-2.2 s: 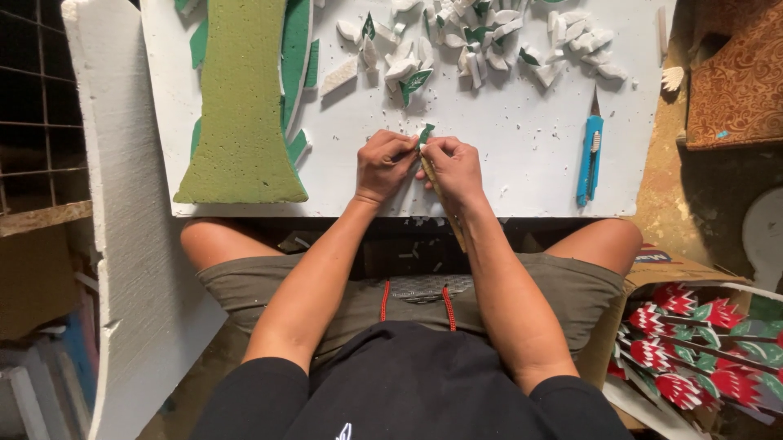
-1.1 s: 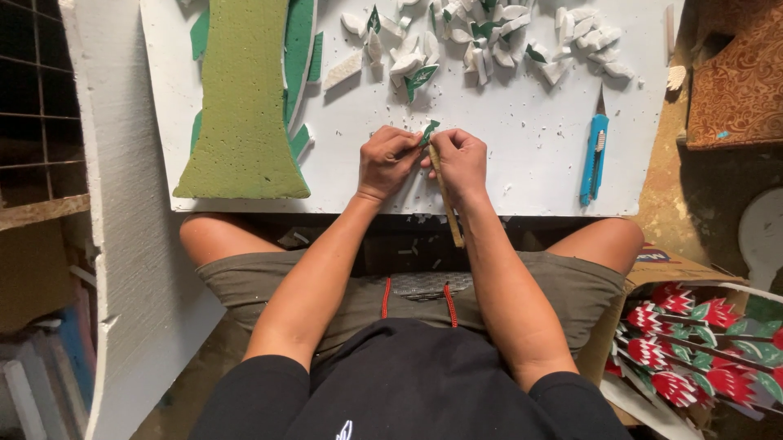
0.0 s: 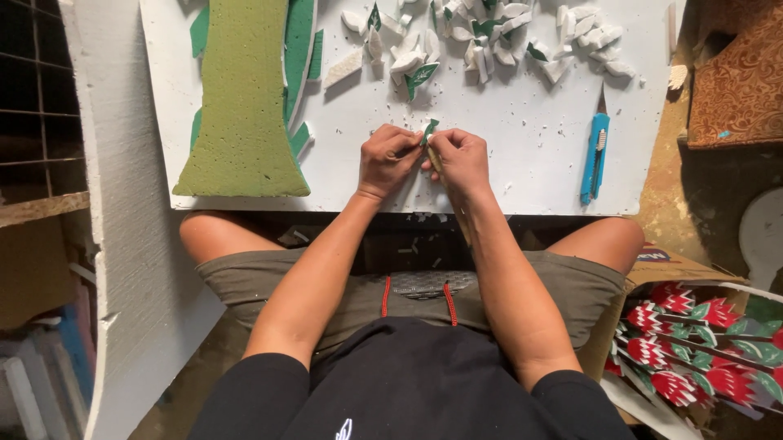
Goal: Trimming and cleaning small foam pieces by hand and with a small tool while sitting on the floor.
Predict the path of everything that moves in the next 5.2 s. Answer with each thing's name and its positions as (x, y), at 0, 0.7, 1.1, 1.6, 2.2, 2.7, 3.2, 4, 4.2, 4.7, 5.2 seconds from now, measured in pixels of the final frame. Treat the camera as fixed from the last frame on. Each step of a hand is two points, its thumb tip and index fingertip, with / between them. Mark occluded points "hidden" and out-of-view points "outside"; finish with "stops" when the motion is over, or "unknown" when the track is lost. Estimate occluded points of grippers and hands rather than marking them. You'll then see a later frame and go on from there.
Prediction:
small green and white foam leaf: (428, 132) (420, 132) (409, 125) (402, 132) (412, 126) (423, 131) (424, 134) (423, 127) (423, 128) (424, 135) (424, 137)
left hand: (424, 139)/(420, 145) (416, 141)/(415, 128) (413, 133)/(406, 114) (395, 114)/(400, 113) (419, 146)/(409, 114) (421, 150)/(419, 129) (425, 151)/(423, 142) (421, 134)/(424, 107) (418, 135)/(421, 108) (421, 140)/(425, 114) (421, 142)/(423, 115)
right hand: (432, 140)/(428, 146) (446, 130)/(444, 137) (433, 136)/(433, 143) (418, 144)/(418, 152) (430, 132)/(429, 140) (433, 131)/(431, 140) (434, 135)/(431, 142) (437, 127)/(435, 133) (436, 129)/(433, 136) (434, 131)/(431, 139) (433, 135)/(430, 143)

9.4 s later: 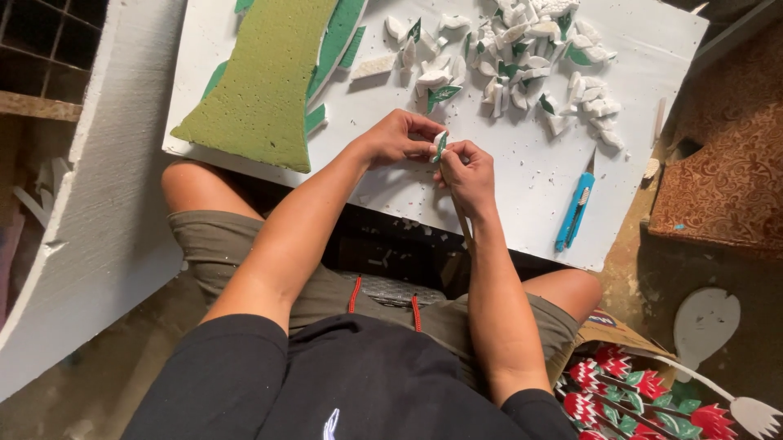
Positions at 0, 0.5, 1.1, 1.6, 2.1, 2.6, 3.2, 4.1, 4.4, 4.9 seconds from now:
left hand: (436, 152)/(445, 132) (434, 151)/(437, 129) (433, 163)/(443, 115) (432, 161)/(444, 129) stops
right hand: (446, 153)/(443, 158) (462, 146)/(458, 151) (466, 146)/(464, 151) (454, 150)/(451, 154) (454, 151)/(450, 157) (447, 156)/(443, 159) (443, 153)/(440, 158) stops

